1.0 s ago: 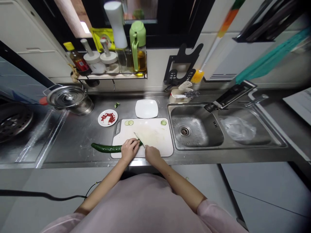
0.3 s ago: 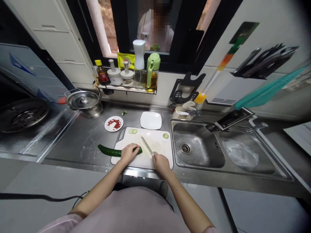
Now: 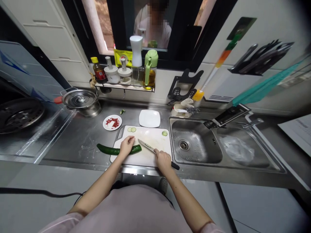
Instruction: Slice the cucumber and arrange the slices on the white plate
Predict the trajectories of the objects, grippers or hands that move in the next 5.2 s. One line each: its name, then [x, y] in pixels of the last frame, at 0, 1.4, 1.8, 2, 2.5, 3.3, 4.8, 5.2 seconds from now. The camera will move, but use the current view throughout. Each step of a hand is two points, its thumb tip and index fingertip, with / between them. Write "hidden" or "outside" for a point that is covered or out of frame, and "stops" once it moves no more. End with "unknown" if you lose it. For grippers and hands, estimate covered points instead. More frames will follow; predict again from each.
black-handled kitchen knife: [155, 151] [159, 152] [160, 152] [160, 151] [160, 151] [157, 147] [145, 152] [145, 152]
thin cucumber slice: [147, 146] [138, 131] stops
left hand: [135, 139]/[135, 138] [136, 130]/[137, 130] [134, 128]/[135, 128] [135, 128]/[135, 129] [135, 130]/[135, 130] [137, 147]/[137, 144] [137, 151]/[139, 147] [138, 152]/[139, 147]
right hand: [157, 154]/[155, 152] [162, 155]/[160, 149] [163, 155]/[161, 149] [163, 154]/[160, 149] [162, 154]/[160, 149] [159, 148]/[158, 146] [148, 155]/[148, 156] [147, 156]/[147, 157]

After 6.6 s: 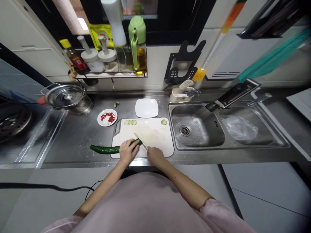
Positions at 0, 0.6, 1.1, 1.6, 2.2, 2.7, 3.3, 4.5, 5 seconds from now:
black-handled kitchen knife: [145, 147] [145, 146] [147, 144] [157, 138] [161, 142] [163, 141] [162, 140] [146, 143] [145, 145]
thin cucumber slice: hidden hidden hidden [147, 132] [150, 137] [138, 123] stops
left hand: [138, 145]/[139, 141] [138, 145]/[139, 141] [137, 142]/[138, 138] [132, 129]/[132, 125] [149, 135]/[149, 133] [136, 123]/[136, 122] [135, 121]/[135, 122] [137, 142]/[137, 141] [137, 143]/[138, 140]
right hand: [149, 151]/[148, 151] [148, 149]/[147, 149] [149, 145]/[149, 146] [159, 142]/[158, 135] [164, 146]/[162, 138] [166, 146]/[164, 139] [165, 145]/[163, 138] [150, 147]/[150, 147] [149, 149]/[149, 149]

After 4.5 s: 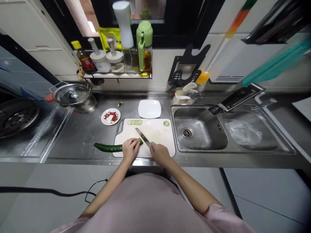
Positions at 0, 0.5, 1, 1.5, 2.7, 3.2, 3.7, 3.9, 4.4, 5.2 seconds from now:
black-handled kitchen knife: [148, 143] [147, 144] [148, 147] [148, 147] [146, 147] [145, 145] [146, 144] [151, 140] [161, 138] [167, 144]
left hand: [139, 142]/[140, 140] [139, 142]/[140, 140] [140, 143]/[140, 141] [139, 142]/[140, 141] [139, 143]/[140, 141] [140, 142]/[141, 140] [139, 141]/[140, 140] [138, 140]/[140, 139] [140, 130]/[139, 127] [146, 129]/[146, 128]
right hand: [152, 147]/[151, 147] [151, 148]/[151, 149] [153, 153]/[152, 153] [152, 151]/[151, 152] [150, 152]/[149, 152] [149, 150]/[147, 150] [150, 147]/[149, 147] [154, 143]/[153, 142] [163, 141]/[161, 134] [170, 148]/[168, 141]

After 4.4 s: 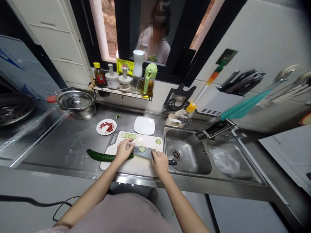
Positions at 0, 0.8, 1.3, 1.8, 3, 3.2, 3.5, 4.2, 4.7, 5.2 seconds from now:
black-handled kitchen knife: [152, 155] [157, 162] [156, 161] [156, 160] [153, 159] [151, 158] [144, 160] [139, 160] stops
thin cucumber slice: [142, 149] [141, 144] [137, 137] stops
left hand: [134, 144]/[133, 141] [139, 143]/[139, 142] [136, 135]/[136, 135] [136, 134]/[135, 135] [129, 157]/[129, 152] [129, 157]/[129, 152] [129, 158]/[130, 153] stops
right hand: [153, 158]/[153, 151] [160, 166]/[158, 158] [160, 167]/[158, 159] [159, 165]/[157, 158] [155, 162]/[154, 159] [153, 160]/[152, 158] [145, 161]/[145, 163] [141, 162]/[141, 163] [141, 163]/[140, 164] [141, 166]/[141, 167]

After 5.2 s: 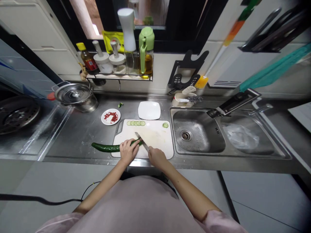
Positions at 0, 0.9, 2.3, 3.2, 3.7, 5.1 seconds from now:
black-handled kitchen knife: [147, 148] [146, 148] [144, 148] [148, 146] [156, 148] [164, 150]
thin cucumber slice: hidden hidden hidden [144, 141] [149, 144] [146, 126]
left hand: [138, 145]/[139, 141] [138, 145]/[139, 141] [138, 145]/[139, 141] [136, 141]/[137, 138] [147, 139]/[146, 136] [144, 126]/[145, 125]
right hand: [150, 152]/[149, 152] [150, 152]/[148, 152] [147, 151]/[146, 151] [151, 149]/[150, 148] [154, 151]/[155, 147] [166, 154]/[164, 148]

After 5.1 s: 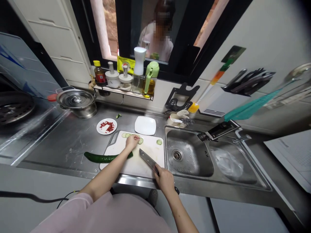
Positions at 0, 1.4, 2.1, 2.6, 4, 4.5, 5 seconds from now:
black-handled kitchen knife: [155, 167] [153, 165] [148, 162] [143, 161] [138, 161] [138, 161] [135, 161]
left hand: [139, 140]/[139, 139] [126, 137]/[127, 136] [129, 153]/[130, 152] [130, 157]/[131, 154] stops
right hand: [156, 172]/[156, 165] [154, 166]/[152, 164] [149, 164]/[148, 161] [145, 163]/[144, 164] [139, 164]/[139, 165] stops

